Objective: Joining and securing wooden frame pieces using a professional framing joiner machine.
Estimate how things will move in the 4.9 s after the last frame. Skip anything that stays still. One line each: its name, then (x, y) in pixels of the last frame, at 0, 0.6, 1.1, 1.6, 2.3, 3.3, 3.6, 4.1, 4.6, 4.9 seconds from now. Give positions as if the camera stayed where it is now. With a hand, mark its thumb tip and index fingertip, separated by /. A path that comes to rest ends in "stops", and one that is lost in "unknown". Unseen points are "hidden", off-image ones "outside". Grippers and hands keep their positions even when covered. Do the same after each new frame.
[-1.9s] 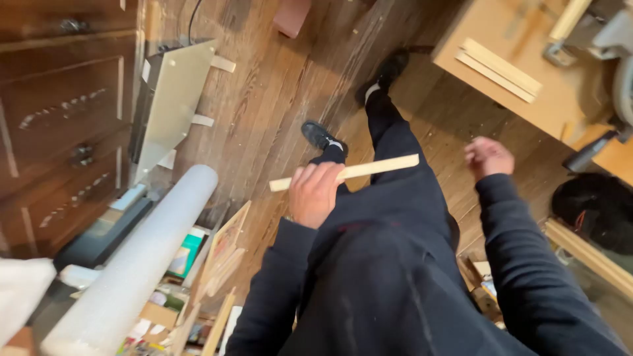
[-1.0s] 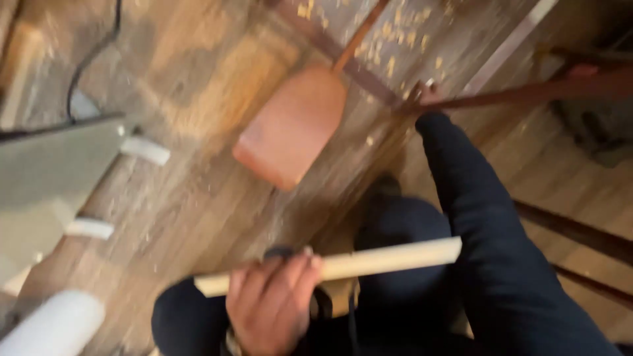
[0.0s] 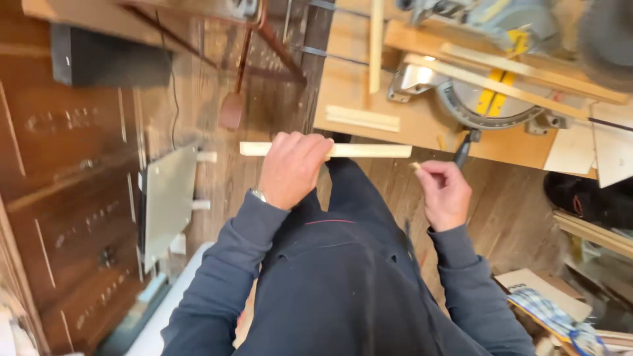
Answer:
short wooden frame strip: (325, 150) (299, 159) (296, 154) (297, 150) (301, 148) stops
small wood offcut: (416, 166) (327, 161) (323, 156) (324, 151) (327, 149) stops
left hand: (320, 157)/(329, 145) (302, 168)/(313, 158) (300, 161)/(308, 149) (300, 159)/(309, 146) (306, 156)/(307, 144) stops
right hand: (418, 170)/(425, 169) (345, 169)/(341, 162) (332, 174)/(344, 153) (335, 166)/(343, 153) (337, 163)/(347, 151) stops

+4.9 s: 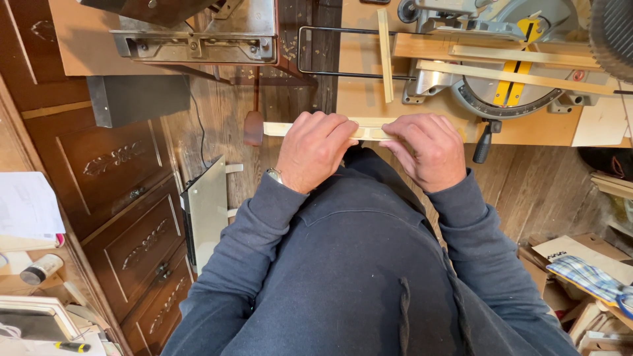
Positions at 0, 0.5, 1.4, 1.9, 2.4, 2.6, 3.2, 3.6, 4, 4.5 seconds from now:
short wooden frame strip: (349, 132) (349, 132) (359, 136) (382, 150) (399, 143) (399, 146) (385, 155) (384, 146) (395, 143) (471, 189)
small wood offcut: (377, 132) (377, 132) (385, 137) (406, 149) hidden hidden hidden hidden hidden hidden
left hand: (352, 142)/(354, 127) (353, 141)/(354, 126) (361, 143)/(368, 131) (383, 156)/(389, 143) (396, 150)/(406, 118) (389, 148)/(402, 119) outside (378, 44)/(363, 46) (384, 163)/(383, 148) (456, 193)/(476, 179)
right hand: (383, 143)/(391, 130) (383, 143)/(391, 130) (393, 146)/(397, 132) (413, 157)/(417, 144) (413, 156)/(407, 139) (405, 155)/(403, 135) (392, 167)/(389, 148) (392, 156)/(388, 137) (404, 156)/(404, 136) (487, 210)/(505, 202)

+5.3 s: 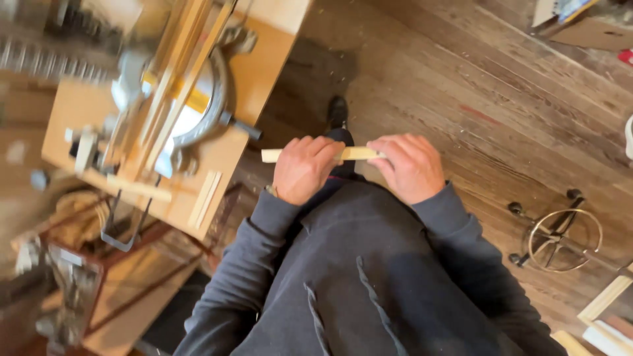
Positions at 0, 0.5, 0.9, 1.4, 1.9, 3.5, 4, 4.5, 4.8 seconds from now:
short wooden frame strip: (344, 153) (377, 98) (423, 66) (425, 94) hidden (166, 33) outside (122, 177) (218, 313)
left hand: (337, 164)/(341, 149) (370, 104)/(374, 91) (424, 79)/(431, 59) (403, 108)/(403, 97) unknown
right hand: (370, 160)/(374, 148) (395, 109)/(399, 97) (452, 72)/(451, 59) (448, 84)/(446, 69) (445, 39)/(442, 25) unknown

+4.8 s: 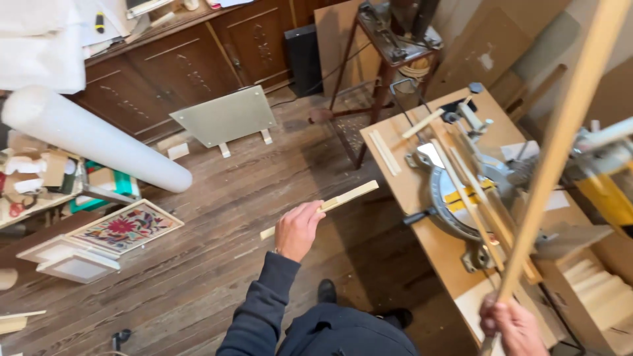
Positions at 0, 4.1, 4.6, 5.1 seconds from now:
short wooden frame strip: (320, 209) (367, 102) (368, 101) (376, 66)
small wood offcut: (331, 203) (367, 93) (374, 90) (374, 90)
left hand: (322, 213)/(319, 203) (357, 100)/(362, 103) (356, 100)/(361, 103) (365, 37)/(371, 34)

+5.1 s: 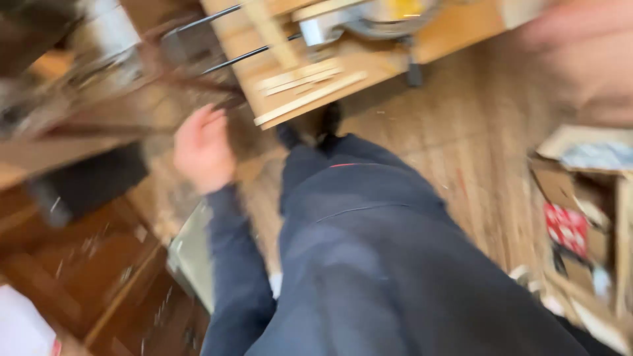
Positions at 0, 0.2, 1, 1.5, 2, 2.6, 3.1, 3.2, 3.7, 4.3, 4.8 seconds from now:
short wooden frame strip: (310, 99) (310, 99) (307, 91) (328, 91) (256, 133) (167, 176) (193, 182) (200, 196) (191, 221) (182, 221) (190, 212)
long wooden moulding strip: hidden (368, 146) (298, 185) (288, 183) (227, 227) (221, 250) (221, 247) (222, 247) (226, 253) (222, 250) (263, 228)
left hand: (216, 124)/(203, 113) (98, 234)/(104, 184) (22, 290)/(39, 266) (77, 241)/(87, 223) (35, 255)/(13, 248) (54, 263)/(50, 239) (77, 260)/(72, 248) (80, 260)/(71, 249) (94, 256)/(77, 247) (100, 253)/(83, 249) (107, 267)/(101, 271)
right hand: (359, 104)/(339, 74) (312, 181)/(316, 156) (294, 114)/(294, 97) (312, 101)/(317, 98) (227, 157)/(225, 149) (175, 251)/(144, 208) (182, 221)/(175, 208) (186, 228)/(180, 218) (181, 250)/(169, 238) (178, 253)/(161, 238) (197, 231)/(184, 217)

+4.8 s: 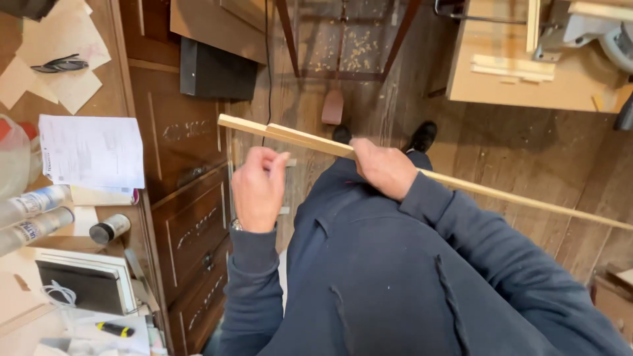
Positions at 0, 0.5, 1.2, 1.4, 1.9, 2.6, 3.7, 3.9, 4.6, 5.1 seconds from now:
short wooden frame strip: (331, 146) (327, 138) (327, 137) (314, 146) (298, 137) (255, 89) (215, 54) (205, 30) outside outside
long wooden moulding strip: (440, 179) (431, 173) (431, 171) (432, 175) (455, 160) (546, 134) (482, 71) (465, 30) outside outside
left hand: (287, 151)/(276, 154) (294, 138)/(293, 131) (313, 163)/(307, 164) (343, 155)/(340, 139) (337, 146)/(331, 144) (260, 93)/(269, 84) (221, 53)/(232, 43) (213, 26)/(225, 15) outside outside/(247, 0)
right hand: (360, 160)/(355, 141) (356, 163)/(357, 146) (351, 161)/(358, 146) (344, 165)/(345, 151) (382, 154)/(386, 147) (510, 135)/(529, 137) (450, 77)/(473, 78) (457, 44)/(475, 44) (492, 8)/(510, 11) (485, 7)/outside

